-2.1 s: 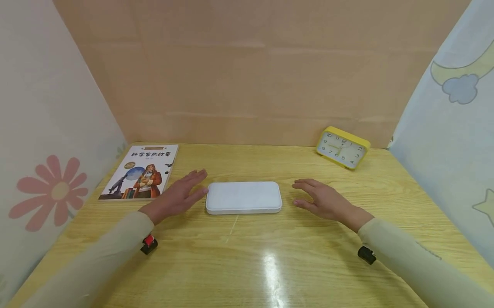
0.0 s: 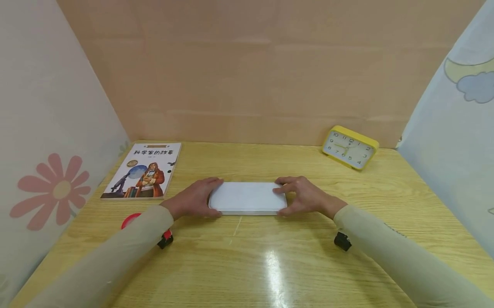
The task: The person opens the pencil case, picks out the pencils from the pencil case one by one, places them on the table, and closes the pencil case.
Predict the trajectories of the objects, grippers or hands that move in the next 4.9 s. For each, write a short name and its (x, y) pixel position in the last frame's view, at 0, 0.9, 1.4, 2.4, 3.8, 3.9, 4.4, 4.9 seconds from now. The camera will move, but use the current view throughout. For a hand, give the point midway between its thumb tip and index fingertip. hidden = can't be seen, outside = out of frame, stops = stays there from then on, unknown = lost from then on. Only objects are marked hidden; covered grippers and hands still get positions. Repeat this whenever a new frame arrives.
white plastic pencil case: (248, 198) (248, 198) (248, 197) (248, 189) stops
right hand: (280, 205) (282, 200) (283, 193) (285, 174) (286, 180) (286, 178) (278, 190) (273, 193)

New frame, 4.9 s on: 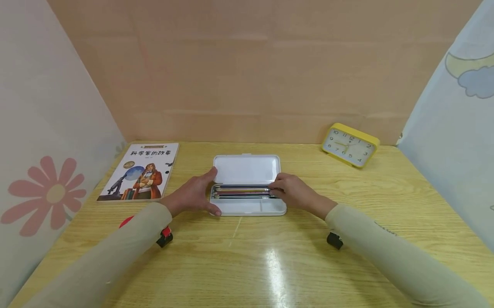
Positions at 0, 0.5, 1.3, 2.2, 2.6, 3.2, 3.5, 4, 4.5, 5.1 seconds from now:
yellow pencil: (246, 189) (246, 189) (246, 189) (264, 185) (286, 185) (308, 185) (315, 186) (320, 188) stops
right hand: (273, 193) (273, 193) (275, 192) (294, 188) (316, 187) (339, 187) (347, 187) (350, 188) (349, 188) (343, 182)

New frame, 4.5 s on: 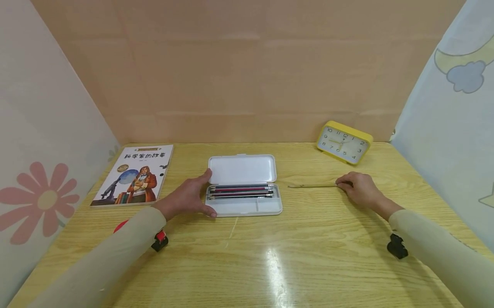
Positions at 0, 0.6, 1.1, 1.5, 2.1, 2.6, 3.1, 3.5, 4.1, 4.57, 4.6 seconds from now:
reddish-brown pencil with dark end: hidden hidden hidden hidden hidden (243, 193) (244, 192) (244, 192) (253, 192) (266, 191) (268, 191)
right hand: (344, 186) (338, 180) (299, 188) (280, 192) (276, 195) (275, 195) (275, 195) (277, 194) (284, 191) (296, 191) (298, 191)

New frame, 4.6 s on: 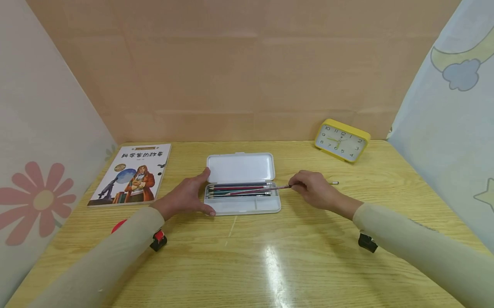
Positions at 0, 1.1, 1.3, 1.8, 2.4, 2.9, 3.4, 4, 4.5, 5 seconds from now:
reddish-brown pencil with dark end: (267, 190) (302, 191) (310, 190) (316, 191) stops
right hand: (296, 189) (337, 191) (344, 191) (352, 191) (350, 190) (350, 189) (340, 188) (306, 194) (280, 194) (273, 195)

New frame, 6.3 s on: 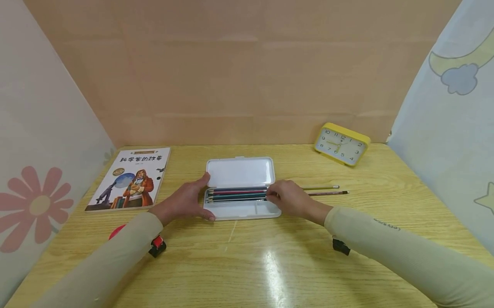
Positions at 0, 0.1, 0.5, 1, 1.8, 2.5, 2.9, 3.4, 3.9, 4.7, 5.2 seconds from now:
black pencil with white eraser: (240, 199) (240, 199) (241, 199) (244, 199) (263, 198) (297, 203) (309, 201) (317, 199) stops
right hand: (271, 200) (271, 200) (272, 200) (275, 199) (296, 199) (330, 204) (344, 202) (352, 201) stops

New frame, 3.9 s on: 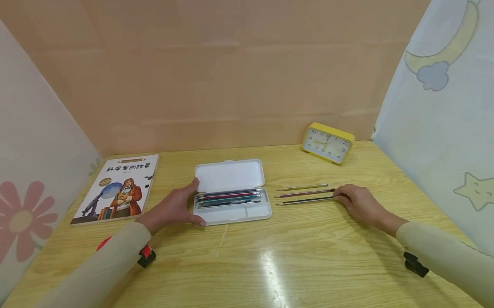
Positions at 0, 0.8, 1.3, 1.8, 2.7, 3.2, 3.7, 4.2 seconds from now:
right hand: (341, 200) (339, 200) (340, 200) (337, 195) (282, 197) (257, 203) (253, 205) (252, 205)

